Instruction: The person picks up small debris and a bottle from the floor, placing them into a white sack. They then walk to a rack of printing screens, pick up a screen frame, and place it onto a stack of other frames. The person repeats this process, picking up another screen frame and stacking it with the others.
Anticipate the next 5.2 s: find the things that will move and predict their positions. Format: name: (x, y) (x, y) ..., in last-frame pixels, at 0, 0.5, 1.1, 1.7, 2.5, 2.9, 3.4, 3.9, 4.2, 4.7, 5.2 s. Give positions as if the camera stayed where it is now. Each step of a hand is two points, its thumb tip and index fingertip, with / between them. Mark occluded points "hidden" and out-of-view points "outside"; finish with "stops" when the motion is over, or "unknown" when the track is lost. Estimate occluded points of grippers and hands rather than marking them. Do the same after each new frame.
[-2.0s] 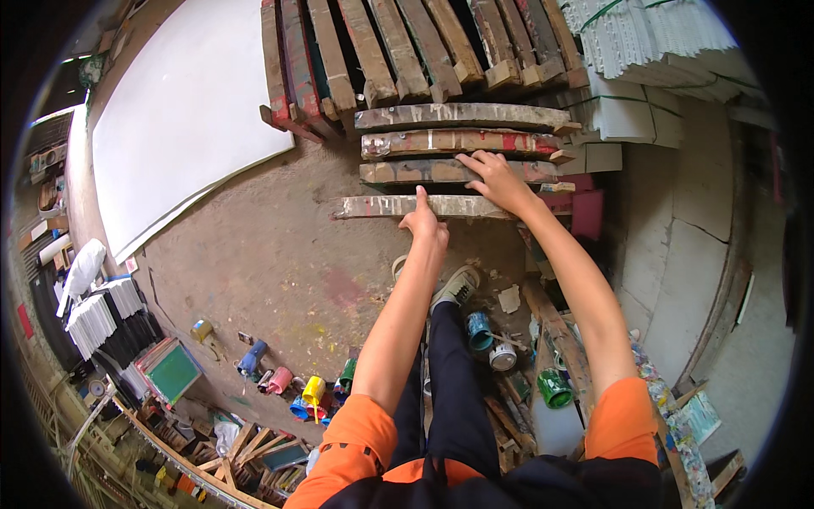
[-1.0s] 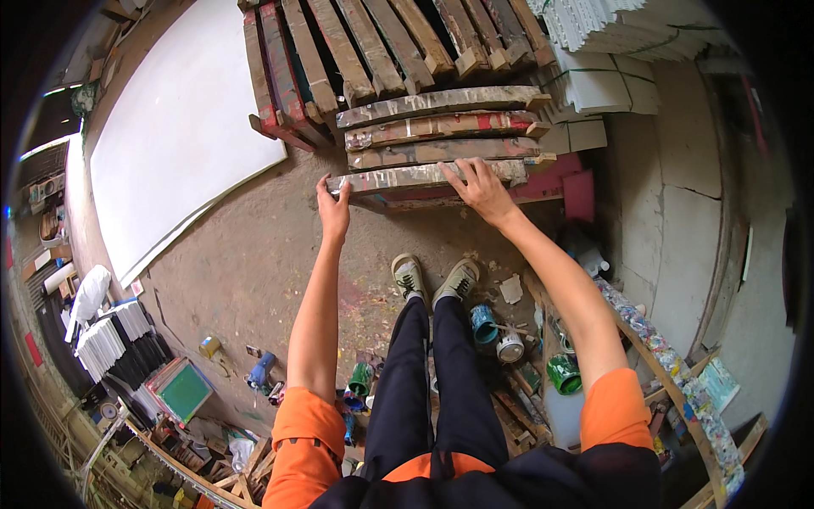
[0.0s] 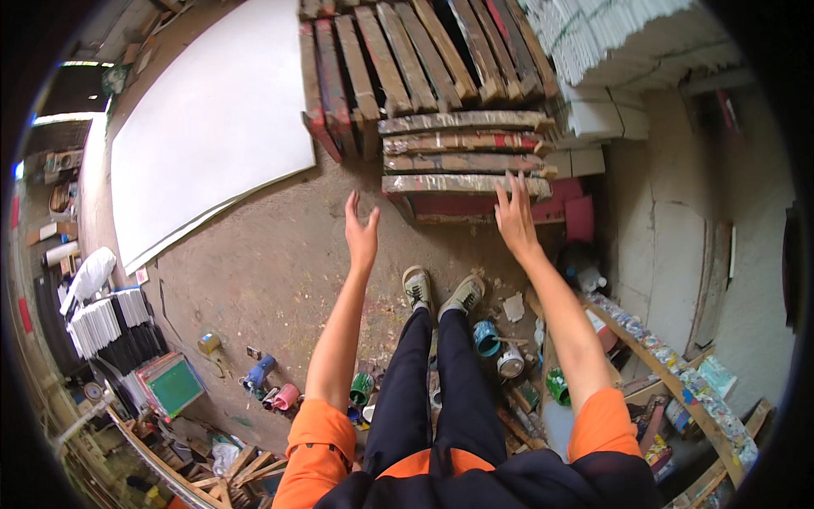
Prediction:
left hand: (379, 210)/(355, 193) (345, 354)/(329, 340) (271, 361)/(270, 360) (215, 355)/(217, 356) (161, 345)/(164, 347) (170, 357)/(174, 359) (181, 379)/(185, 379) (189, 416)/(193, 416) (207, 433)/(212, 432) (205, 453)/(207, 452) (186, 443)/(188, 442)
right hand: (504, 207)/(503, 184) (478, 310)/(484, 306) (291, 238)/(303, 233) (201, 209)/(207, 203) (138, 258)/(142, 254) (134, 290)/(138, 286) (144, 346)/(146, 342) (162, 373)/(164, 371) (173, 395)/(174, 394) (175, 411)/(175, 409) (174, 400)/(175, 397)

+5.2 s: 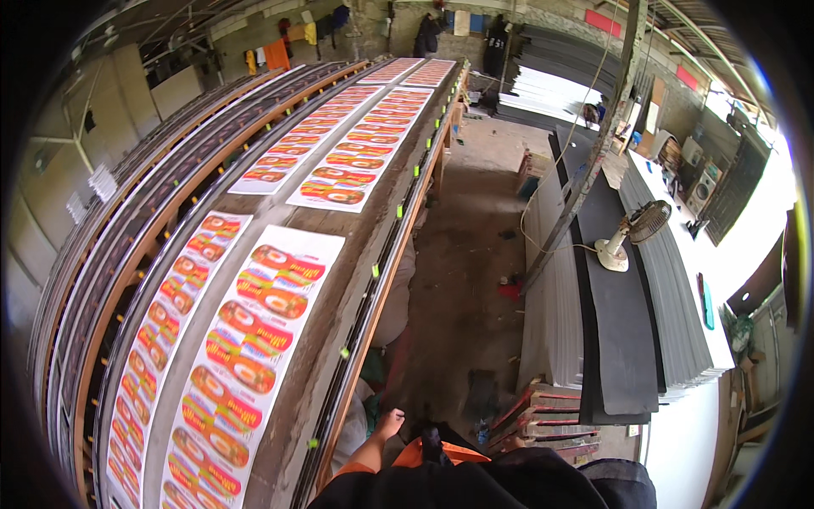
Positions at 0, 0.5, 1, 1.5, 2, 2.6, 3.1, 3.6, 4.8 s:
left hand: (409, 414)/(407, 411) (420, 317)/(420, 314) (423, 263)/(423, 262) (444, 199)/(444, 199) (450, 166)/(450, 167) (460, 148)/(459, 149) (501, 122)/(502, 123) (530, 139)/(531, 142) (546, 148)/(545, 151)
right hand: (504, 444)/(506, 441) (496, 359)/(498, 355) (484, 268)/(485, 268) (501, 243)/(503, 246) (507, 189)/(507, 192) (517, 173)/(516, 175) (537, 155)/(537, 158) (533, 154)/(534, 156) (541, 146)/(547, 153)

